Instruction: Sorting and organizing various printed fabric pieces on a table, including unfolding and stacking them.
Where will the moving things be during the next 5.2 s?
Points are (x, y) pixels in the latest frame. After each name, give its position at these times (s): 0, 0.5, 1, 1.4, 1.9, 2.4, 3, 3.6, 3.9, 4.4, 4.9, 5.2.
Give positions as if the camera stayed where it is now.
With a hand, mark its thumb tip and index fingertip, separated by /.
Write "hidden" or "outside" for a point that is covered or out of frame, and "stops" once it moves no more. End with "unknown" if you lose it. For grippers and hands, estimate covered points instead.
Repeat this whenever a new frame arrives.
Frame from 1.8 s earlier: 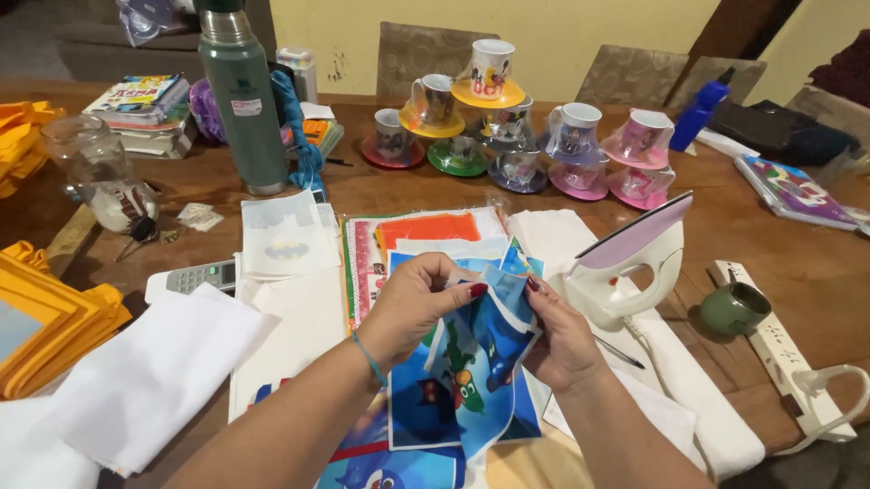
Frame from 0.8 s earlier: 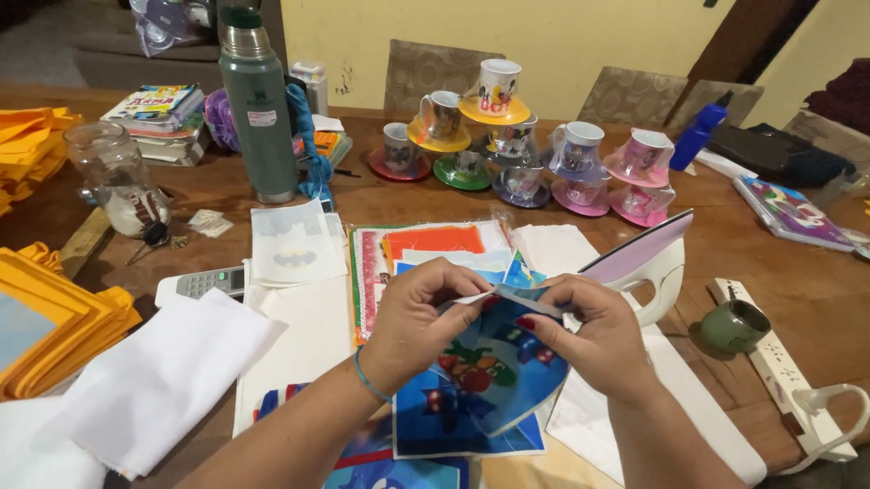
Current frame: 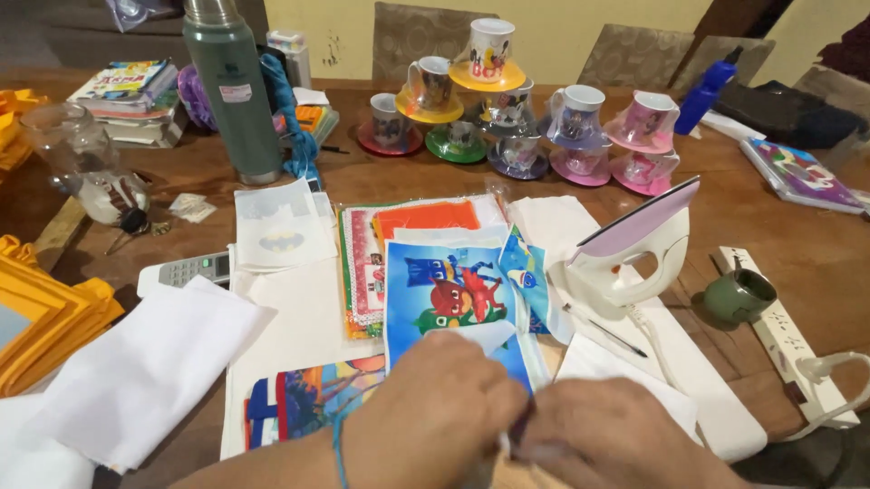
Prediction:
small PJ Masks fabric print: (492, 348) (453, 355) (466, 357) (487, 410) (450, 443) (478, 405) (504, 373) (503, 403) (501, 401) (500, 413) (525, 481) outside
large PJ Masks fabric print: (454, 307) (454, 307) (454, 307) (454, 307) (463, 334) (461, 334) (498, 397) (497, 420) (502, 431) (509, 443) (533, 462) outside
right hand: (525, 447)/(521, 448) (500, 343)/(476, 314) (502, 306)/(499, 316) (511, 355)/(489, 353) (487, 264)/(480, 261) (470, 264)/(471, 255) (505, 381)/(504, 356) (525, 396)/(533, 395) (524, 397)/(522, 385) (515, 410)/(507, 393) outside (537, 350)/(528, 346)

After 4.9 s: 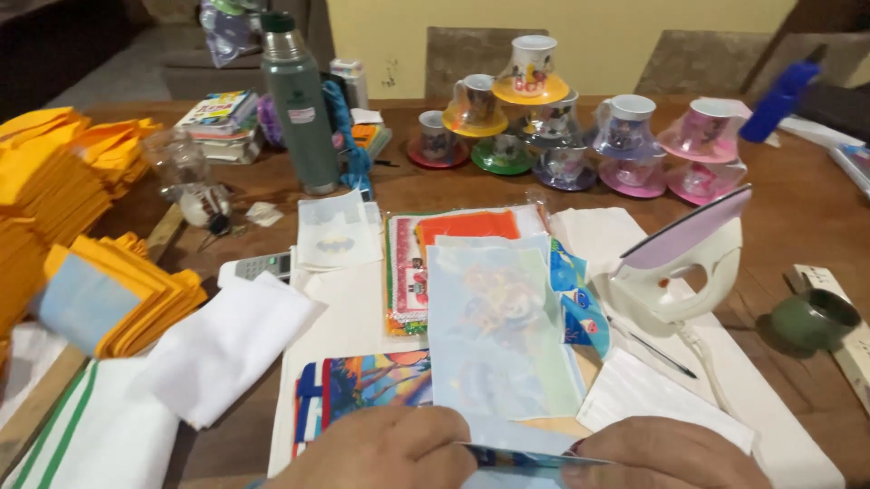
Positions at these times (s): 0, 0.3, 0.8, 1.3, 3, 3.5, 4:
small PJ Masks fabric print: (523, 465) (476, 473) (435, 381) hidden hidden hidden hidden
large PJ Masks fabric print: (523, 440) (594, 462) (436, 465) (434, 420) (344, 225) (343, 234) (343, 234)
left hand: outside/(467, 471) (437, 380)/(413, 392) (389, 323)/(409, 276) outside/(448, 467) (324, 212)/(310, 205) (419, 310)/(432, 268) (619, 486)/(632, 455)
right hand: outside/(559, 478) (539, 342)/(529, 338) (462, 322)/(455, 305) (487, 473)/(481, 470) unknown

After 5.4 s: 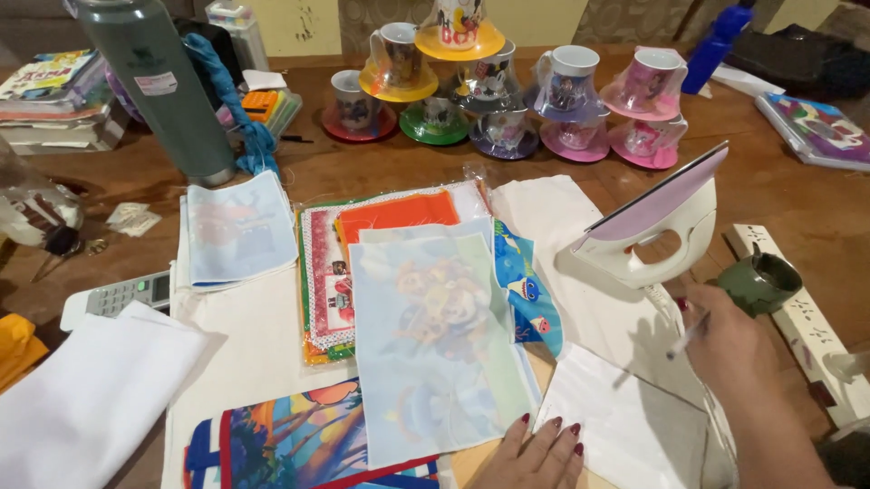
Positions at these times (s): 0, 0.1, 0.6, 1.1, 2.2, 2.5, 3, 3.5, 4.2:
ballpoint pen: (688, 334) (677, 394) (676, 437) (678, 424) (604, 427) stops
folded white paper: (625, 421) (625, 421) (620, 440) (612, 456) stops
left hand: (573, 476)/(580, 449) (575, 460)/(574, 442) (564, 473)/(575, 449) outside/(574, 452) outside/(551, 441) stops
right hand: (692, 313)/(691, 298) (660, 366)/(661, 353) (646, 401)/(648, 393) (622, 392)/(592, 393) (549, 414)/(551, 413) (552, 419)/(552, 416) stops

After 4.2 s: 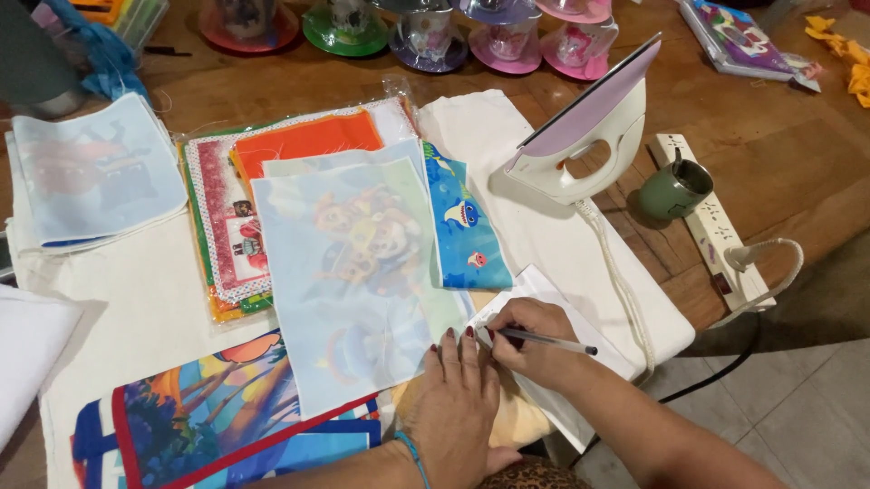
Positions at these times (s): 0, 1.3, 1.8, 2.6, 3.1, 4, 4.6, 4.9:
right hand: (496, 336)/(494, 331) (501, 334)/(496, 329) (505, 330)/(500, 326) (510, 329)/(503, 322) (506, 331)/(499, 324) (513, 327)/(506, 321) stops

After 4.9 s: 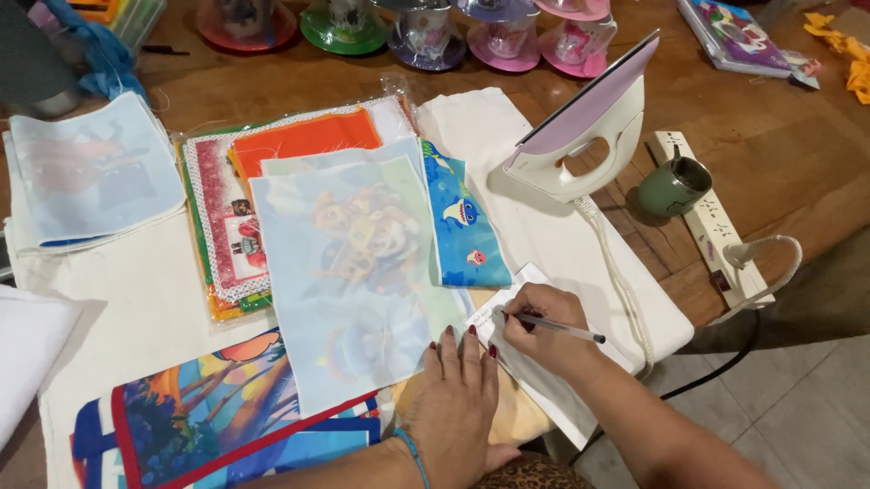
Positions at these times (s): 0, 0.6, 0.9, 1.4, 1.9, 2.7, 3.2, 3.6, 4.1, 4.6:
Paw Patrol fabric print: (349, 280) (349, 280) (349, 280) (349, 280) (349, 280) (349, 280) (349, 280) (349, 280) (374, 282) (380, 279)
blue Baby Shark fabric: (462, 219) (462, 219) (462, 219) (462, 219) (462, 219) (462, 219) (462, 219) (460, 227) (473, 240) (473, 240)
ballpoint pen: (553, 326) (555, 323) (554, 320) (557, 319) (567, 318) (593, 303) (523, 236) (558, 241) stops
left hand: (522, 454)/(494, 354) (524, 454)/(493, 353) (524, 453)/(492, 352) (525, 454)/(493, 352) (524, 454)/(492, 353) (521, 458)/(493, 353) (483, 388)/(487, 353) (488, 378)/(485, 362) (293, 215)/(252, 192) (283, 202)/(277, 194)
right hand: (516, 322)/(510, 318) (516, 319)/(510, 316) (515, 317)/(513, 314) (517, 314)/(514, 314) (524, 311)/(519, 310) (573, 284)/(583, 275) (555, 246)/(566, 247) (453, 251)/(460, 220) (422, 219)/(419, 197) (471, 179)/(460, 172)

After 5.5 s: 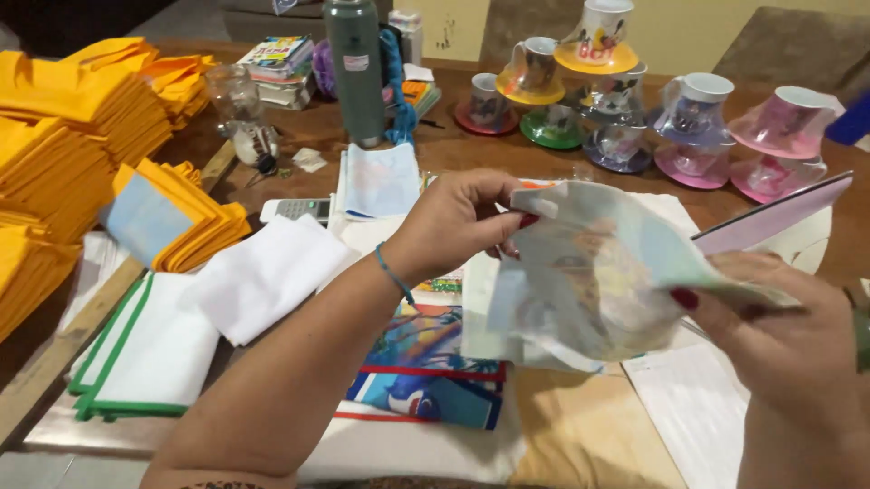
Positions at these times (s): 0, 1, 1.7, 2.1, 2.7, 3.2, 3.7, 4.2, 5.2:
Paw Patrol fabric print: (605, 278) (450, 378) (466, 376) (474, 374) (434, 390) stops
Paw Patrol fabric print: (483, 319) (483, 319) (483, 319) (650, 225) (555, 310) (565, 404) (622, 395) (498, 408) (419, 356)
left hand: (532, 220)/(541, 214) (424, 270)/(429, 259) (498, 217)/(483, 199) (503, 189)/(498, 183) (576, 380)/(571, 371) (487, 354)/(519, 345) (492, 331)/(511, 295) (462, 368)/(454, 318) (379, 343)/(395, 311)
right hand: (685, 297)/(697, 273) (534, 333)/(528, 315) (524, 312)/(529, 280) (544, 298)/(543, 277) (645, 336)/(583, 317) (593, 429)/(595, 390) (628, 296)/(603, 293) (728, 191)/(707, 175) (528, 345)/(527, 304)

